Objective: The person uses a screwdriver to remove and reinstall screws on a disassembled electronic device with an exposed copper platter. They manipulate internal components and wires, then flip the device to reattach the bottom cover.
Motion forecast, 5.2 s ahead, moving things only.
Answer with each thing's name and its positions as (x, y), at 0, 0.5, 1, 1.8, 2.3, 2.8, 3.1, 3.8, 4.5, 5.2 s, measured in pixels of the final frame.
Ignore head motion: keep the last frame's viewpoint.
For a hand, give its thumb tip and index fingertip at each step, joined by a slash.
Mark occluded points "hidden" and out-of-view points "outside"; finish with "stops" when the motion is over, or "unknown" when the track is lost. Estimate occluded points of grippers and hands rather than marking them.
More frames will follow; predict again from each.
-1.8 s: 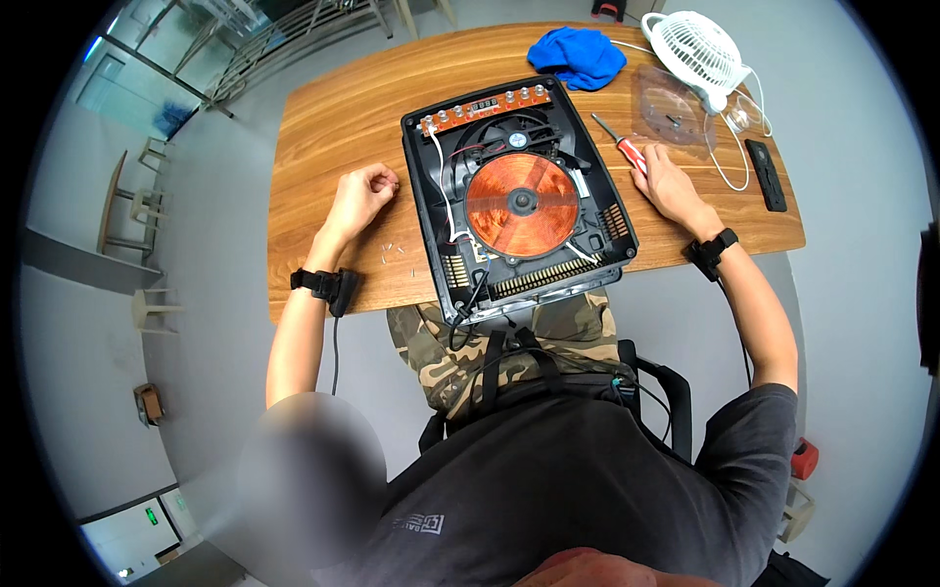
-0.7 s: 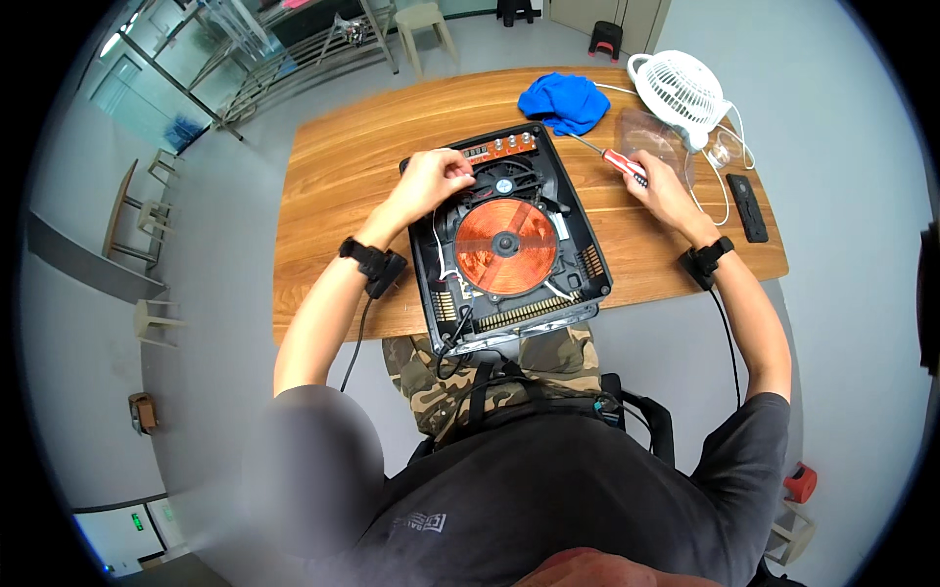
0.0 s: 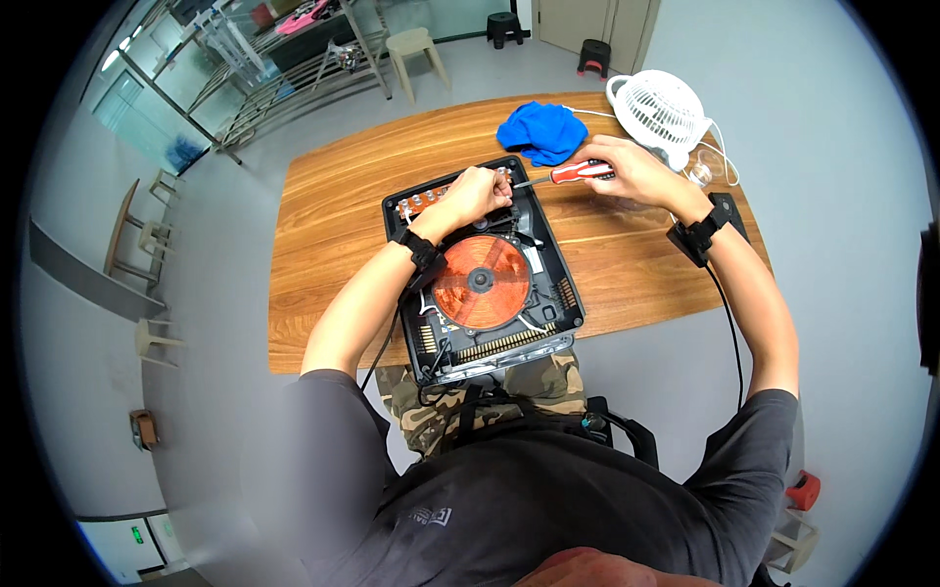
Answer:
screwdriver with stars-and-stripes handle: (567, 175) (564, 185) (568, 184) (530, 158) (526, 165) (518, 167) (517, 165) (516, 166) stops
left hand: (507, 200)/(503, 197) (514, 209)/(506, 202) (516, 210)/(514, 204) (516, 207)/(510, 202) (515, 204)/(513, 200) (518, 197)/(514, 186) (524, 180)/(513, 171) (523, 177)/(519, 170) (511, 171)/(506, 152) (517, 173)/(510, 154)
right hand: (592, 182)/(579, 164) (593, 188)/(578, 173) (594, 190)/(580, 173) (530, 158)/(528, 128) (525, 162)/(523, 133) (515, 165)/(518, 134) (509, 165)/(520, 134) (503, 161)/(520, 135) (501, 163)/(500, 140) (494, 155)/(504, 138)

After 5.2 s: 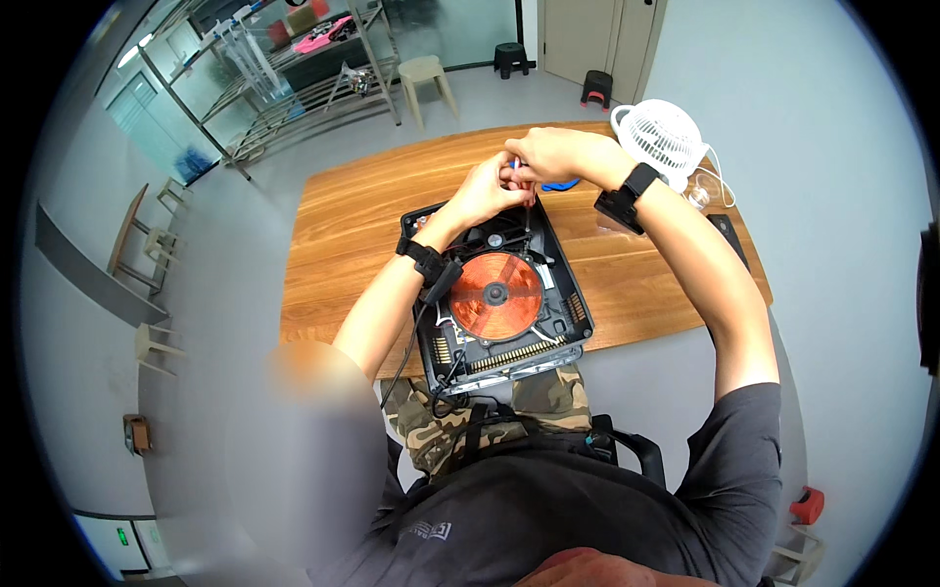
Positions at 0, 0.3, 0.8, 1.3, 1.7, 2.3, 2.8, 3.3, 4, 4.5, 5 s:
screwdriver with stars-and-stripes handle: (524, 186) (529, 185) (530, 190) (532, 198) (537, 193) (542, 196) (541, 193) (528, 193) stops
left hand: (531, 193)/(524, 176) (535, 194)/(530, 177) (532, 195)/(530, 175) (504, 183)/(513, 166) (415, 219)/(421, 212) (367, 319)/(369, 312) (377, 332)/(376, 327) (371, 328)/(372, 323) (382, 327)/(380, 323) (372, 324)/(370, 321) (366, 304)/(370, 300)
right hand: (511, 176)/(520, 161) (508, 176)/(534, 160) (507, 178)/(536, 168) (518, 186)/(552, 182) (537, 183)/(536, 156) (527, 173)/(564, 173) (523, 168)/(562, 165) (511, 174)/(546, 166) (506, 177)/(526, 171) (508, 178)/(531, 167) (540, 215)/(547, 188)

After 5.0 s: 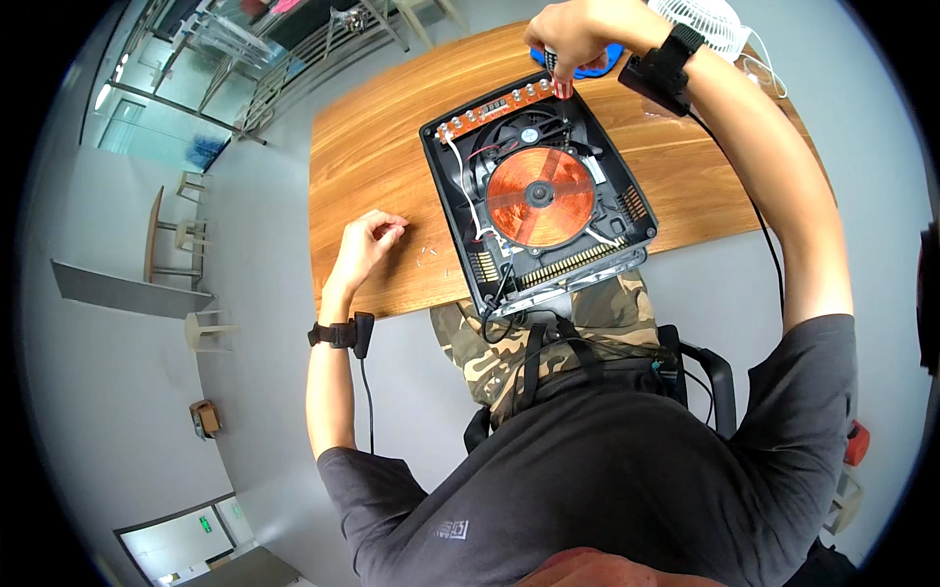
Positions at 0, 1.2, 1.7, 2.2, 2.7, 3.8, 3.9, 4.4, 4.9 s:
screwdriver with stars-and-stripes handle: (561, 82) (508, 70) (515, 66) (528, 60) (537, 58) (534, 65) stops
left hand: (398, 230)/(402, 226) (477, 139)/(475, 134) (473, 125)/(470, 121) (487, 119)/(485, 111) (496, 116)/(494, 108) (496, 120)/(495, 105) (494, 121)/(493, 106) stops
right hand: (578, 96)/(580, 67) (524, 66)/(527, 40) (520, 61)/(534, 42) (532, 51)/(544, 37) (545, 48)/(555, 37) (546, 54)/(553, 39) stops

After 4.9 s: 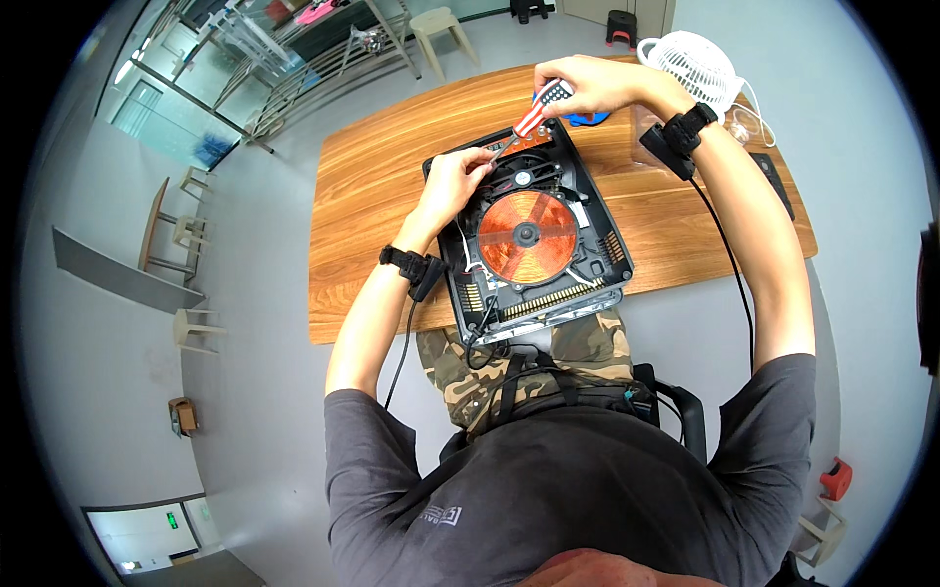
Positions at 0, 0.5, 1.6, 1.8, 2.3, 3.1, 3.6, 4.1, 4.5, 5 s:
screwdriver with stars-and-stripes handle: (530, 120) (527, 124) (508, 119) (507, 118) (503, 127) (478, 142) (474, 145) (469, 137) stops
left hand: (490, 168)/(492, 155) (487, 170)/(489, 155) (479, 169)/(480, 156) (478, 169)/(480, 157) (479, 175)/(481, 161) (485, 184)/(487, 177) (479, 181)/(483, 175) (483, 148)/(474, 133) (477, 153)/(475, 141) (481, 153)/(469, 147)
right hand: (543, 112)/(546, 95) (544, 120)/(543, 100) (525, 113)/(507, 92) (525, 115)/(506, 92) (504, 120)/(517, 97) (450, 130)/(480, 109) (447, 137)/(477, 114) (450, 133)/(476, 114) (444, 139)/(470, 116) (451, 137)/(465, 117)

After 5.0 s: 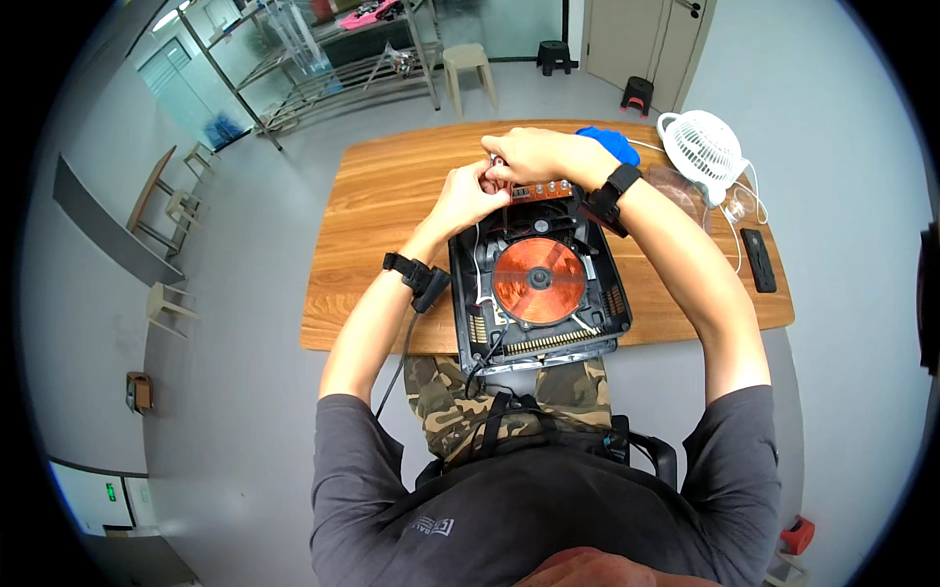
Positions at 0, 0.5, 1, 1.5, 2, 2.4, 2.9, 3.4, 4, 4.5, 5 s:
left hand: (510, 194)/(499, 186) (514, 197)/(504, 187) (518, 198)/(505, 186) (508, 194)/(506, 180) (507, 197)/(504, 179) (508, 196)/(498, 171) (514, 197)/(505, 172) (508, 196)/(494, 166) (510, 195)/(500, 170) (513, 196)/(504, 174) (509, 200)/(499, 178)
right hand: (488, 173)/(503, 157) (502, 175)/(515, 160) (492, 180)/(514, 170) (486, 180)/(518, 172) (492, 182)/(506, 168) (495, 183)/(498, 161) (490, 179)/(510, 162) (479, 182)/(517, 165) (492, 183)/(519, 170) (484, 183)/(514, 170) (483, 182)/(507, 171)

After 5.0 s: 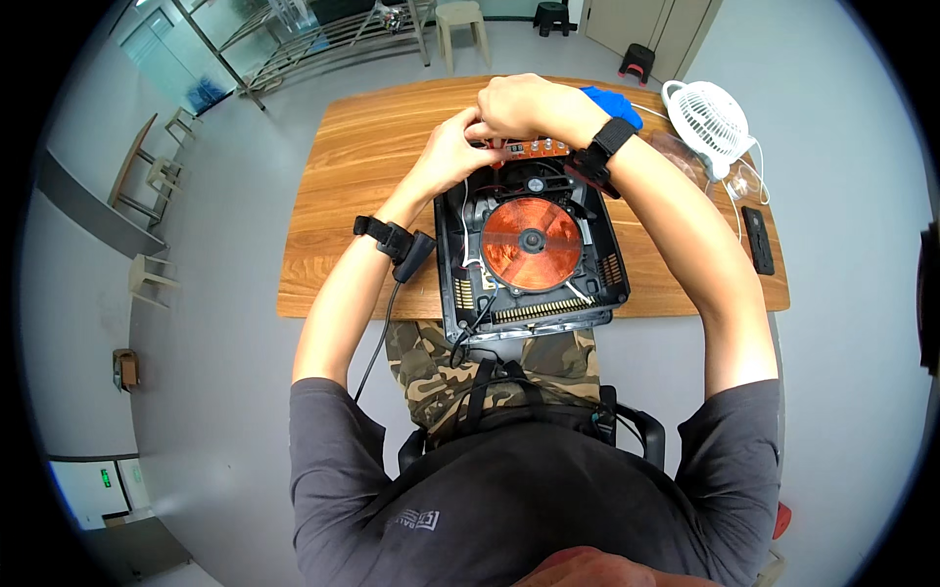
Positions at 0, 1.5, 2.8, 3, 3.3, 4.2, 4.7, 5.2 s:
screwdriver with stars-and-stripes handle: (495, 148) (493, 145) (635, 171) (630, 173) (628, 190) (617, 192) (617, 192) hidden
black cooker base with copper coil: (529, 233) (529, 233) (529, 233) (529, 233) (529, 233) (529, 233) (526, 234) (573, 225)
left hand: (500, 157)/(490, 133) (496, 177)/(494, 153) (540, 191)/(536, 175) (540, 191)/(537, 175) (541, 189)/(538, 175) (438, 206)/(430, 206) (446, 223)/(434, 185) (490, 216)/(474, 173)
right hand: (471, 135)/(499, 125) (477, 126)/(504, 107) (644, 166)/(660, 173) (641, 173)/(657, 176) (631, 204)/(650, 195) (609, 194)/(630, 201) (592, 204)/(606, 219) (652, 185)/(661, 200)

